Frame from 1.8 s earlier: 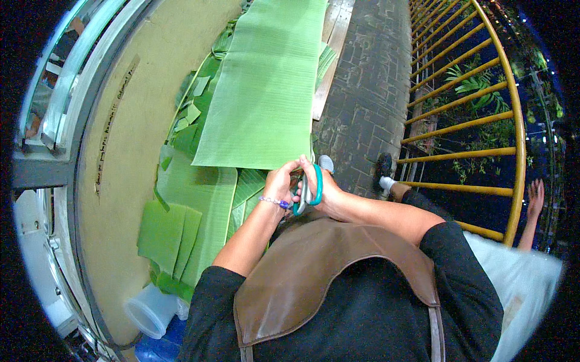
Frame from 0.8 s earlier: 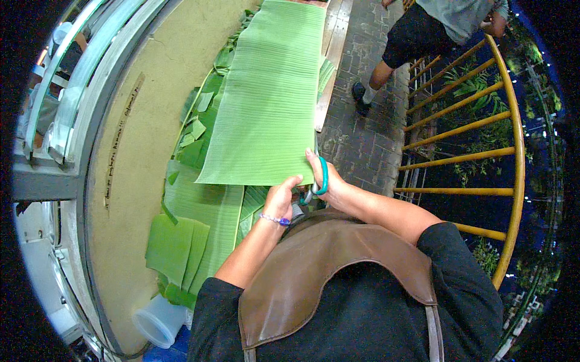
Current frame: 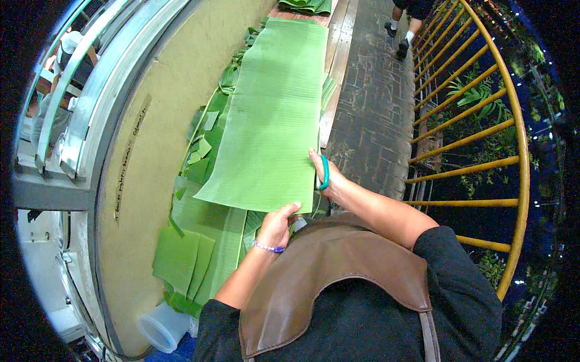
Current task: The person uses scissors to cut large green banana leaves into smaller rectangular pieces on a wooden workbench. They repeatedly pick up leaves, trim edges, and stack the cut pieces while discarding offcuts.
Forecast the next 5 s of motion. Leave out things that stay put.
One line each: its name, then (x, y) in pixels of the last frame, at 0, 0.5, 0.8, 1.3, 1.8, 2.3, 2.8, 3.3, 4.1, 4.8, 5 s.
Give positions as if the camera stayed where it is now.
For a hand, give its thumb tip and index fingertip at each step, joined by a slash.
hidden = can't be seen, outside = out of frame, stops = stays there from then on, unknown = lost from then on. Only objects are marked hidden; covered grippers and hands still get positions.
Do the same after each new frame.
large green banana leaf: (271, 122) (276, 122) (280, 122) (286, 121) (288, 127) (285, 132) (282, 136) (280, 142) (264, 163) (278, 143) (277, 142)
teal-handled scissors: (323, 171) (324, 158) (325, 159) (326, 151) (327, 142) (328, 133) (326, 128) (324, 121) (334, 105) (329, 107) (329, 104)
left hand: (296, 204)/(297, 203) (296, 207)/(298, 206) (297, 207)/(301, 209) (298, 212)/(301, 212) (292, 220)/(289, 211) (282, 230)/(280, 220) (276, 247)/(269, 230) (277, 257)/(265, 236) (270, 255)/(266, 240) (248, 289)/(228, 257) (244, 295)/(222, 260)
right hand: (309, 149)/(299, 155) (312, 135)/(300, 143) (315, 136)/(304, 144) (317, 128)/(309, 138) (317, 120)/(311, 130) (319, 113)/(310, 121) (319, 108)/(312, 113) (320, 103)/(314, 108) (325, 88)/(311, 96) (323, 86)/(316, 95) (322, 85)/(317, 94)

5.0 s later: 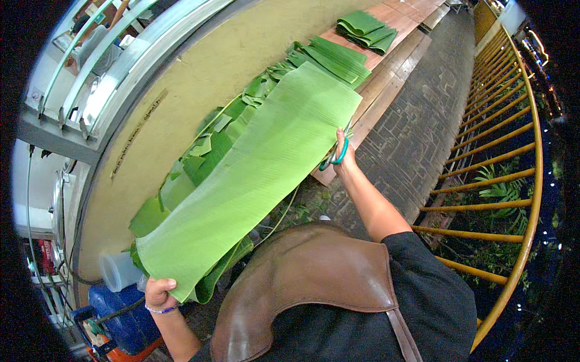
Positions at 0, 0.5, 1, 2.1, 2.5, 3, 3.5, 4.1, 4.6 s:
large green banana leaf: (256, 176) (256, 183) (246, 185) (244, 169) (250, 167) (290, 130) (266, 148) (266, 151) (261, 155)
teal-handled scissors: (340, 149) (344, 145) (345, 142) (361, 105) (341, 95) (362, 15) (243, 188) (231, 189) (260, 157)
left hand: (171, 284)/(170, 251) (168, 298)/(165, 263) (152, 293)/(150, 259) (191, 278)/(188, 280) (183, 266)/(172, 255) (234, 212)/(230, 195) (229, 190)/(232, 187) (230, 194)/(224, 193) (225, 179)/(221, 184)
right hand: (339, 129)/(334, 134) (345, 123)/(337, 126) (349, 119)/(339, 123) (352, 106)/(359, 98) (339, 103)/(339, 90) (351, 27)/(345, 14) (247, 195)/(236, 178) (231, 195)/(229, 179) (257, 172)/(254, 155)

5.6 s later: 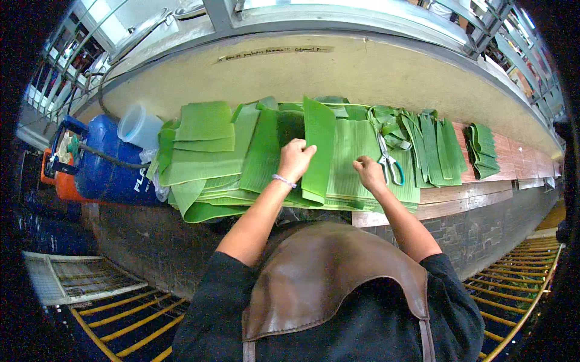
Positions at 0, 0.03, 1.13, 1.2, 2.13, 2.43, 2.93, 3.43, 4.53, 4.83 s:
large green banana leaf: (315, 150) (313, 149) (295, 155) (296, 156) (314, 153) (307, 151) (307, 154) (291, 167) (316, 138) (320, 139)
teal-handled scissors: (388, 160) (388, 160) (388, 160) (388, 160) (388, 160) (388, 160) (388, 160) (387, 155) (400, 152) (400, 152)
left hand: (314, 146)/(305, 151) (308, 147)/(299, 152) (274, 161)/(268, 146) (278, 163)/(273, 148) (309, 155)/(310, 155) (300, 145)/(282, 123) (298, 148)/(304, 130) (284, 167)/(289, 144) (290, 122)/(287, 100) (311, 137)/(308, 107)
right hand: (355, 162)/(362, 159) (349, 161)/(355, 161) (312, 163)/(316, 154) (312, 163)/(318, 154) (307, 170)/(319, 165) (314, 165)/(312, 155) (306, 177)/(303, 159) (371, 170)/(384, 158) (327, 137)/(313, 122) (327, 141)/(314, 127)

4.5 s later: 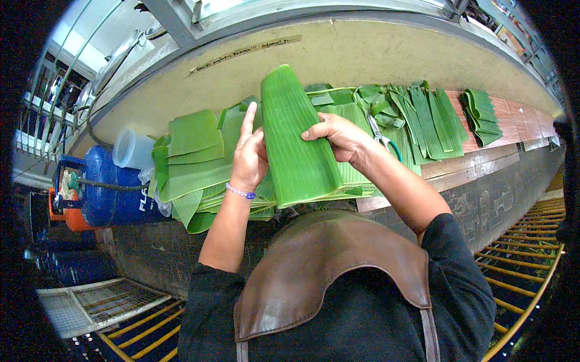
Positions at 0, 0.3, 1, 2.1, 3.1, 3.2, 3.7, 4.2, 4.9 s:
large green banana leaf: (295, 138) (300, 139) (281, 131) (223, 110) (231, 92) (232, 92) (231, 94) (232, 97) (227, 96)
teal-handled scissors: (382, 138) (382, 138) (377, 136) (376, 151) (319, 152) (320, 154) (321, 153) (321, 158) (316, 154)
left hand: (265, 127)/(260, 104) (288, 138)/(282, 108) (266, 130)/(262, 110) (229, 116)/(205, 106) (244, 99)/(218, 89) (244, 99)/(218, 89) (241, 102)/(217, 92) (236, 109)/(214, 99) (237, 104)/(211, 95)
right hand: (304, 136)/(290, 122) (306, 140)/(293, 127) (372, 158)/(381, 139) (363, 158)/(368, 153) (300, 157)/(306, 139) (299, 156)/(306, 141) (302, 160)/(305, 152) (295, 170)/(300, 149) (293, 162)/(297, 154)

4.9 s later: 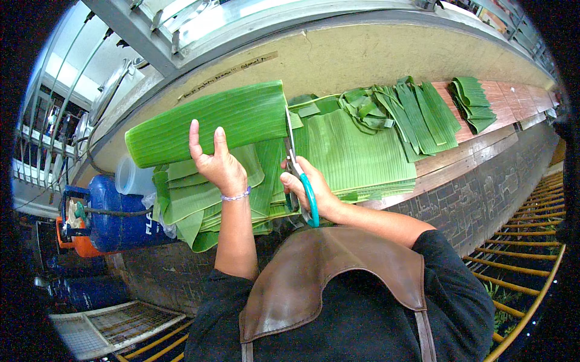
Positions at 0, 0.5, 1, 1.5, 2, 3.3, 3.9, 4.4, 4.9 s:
large green banana leaf: (210, 121) (208, 121) (214, 123) (226, 125) (236, 128) (239, 129) (240, 122) (240, 123) (222, 124)
teal-handled scissors: (296, 168) (295, 165) (299, 163) (304, 158) (310, 153) (304, 188) (306, 189) (304, 192) (309, 196)
left hand: (221, 128)/(196, 122) (222, 129)/(195, 122) (230, 131)/(202, 120) (236, 134)/(210, 122) (246, 139)/(219, 125) (244, 139)/(227, 112) (247, 136)/(231, 107) (246, 137)/(231, 109) (227, 133)/(206, 110)
right hand: (280, 177)/(284, 168) (277, 171)/(282, 163) (280, 163)/(285, 166) (285, 156)/(288, 158) (294, 148)/(300, 156) (307, 217)/(297, 193) (306, 214)/(302, 195) (304, 218)/(304, 197) (309, 227)/(300, 192)

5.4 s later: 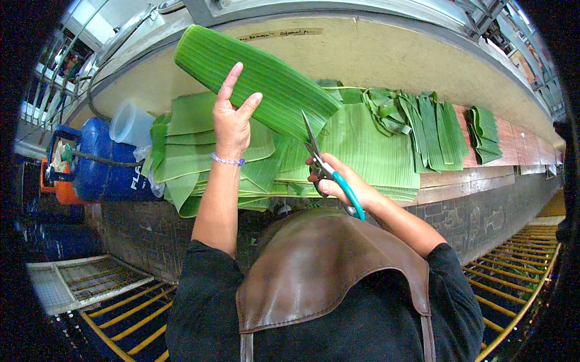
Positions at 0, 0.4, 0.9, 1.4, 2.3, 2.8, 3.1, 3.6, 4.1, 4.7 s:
large green banana leaf: (256, 83) (257, 83) (258, 85) (262, 97) (277, 103) (275, 102) (274, 99) (260, 89) (259, 91) (260, 95)
teal-handled scissors: (326, 168) (327, 168) (325, 172) (338, 193) (345, 183) (343, 182) (336, 180) (335, 178) (335, 170) (334, 171)
left hand: (261, 96)/(239, 66) (263, 97)/(241, 67) (263, 98)/(240, 67) (252, 102)/(235, 73) (276, 116)/(263, 79) (277, 116)/(263, 78) (274, 115)/(260, 77) (259, 103)/(242, 69) (264, 106)/(240, 73) (266, 113)/(238, 76)
right hand: (316, 187)/(309, 163) (317, 187)/(311, 164) (310, 189)/(315, 176) (337, 220)/(328, 186) (343, 213)/(330, 177) (340, 211)/(329, 177) (333, 209)/(328, 182) (336, 209)/(330, 181) (325, 190)/(320, 160) (324, 190)/(320, 162)

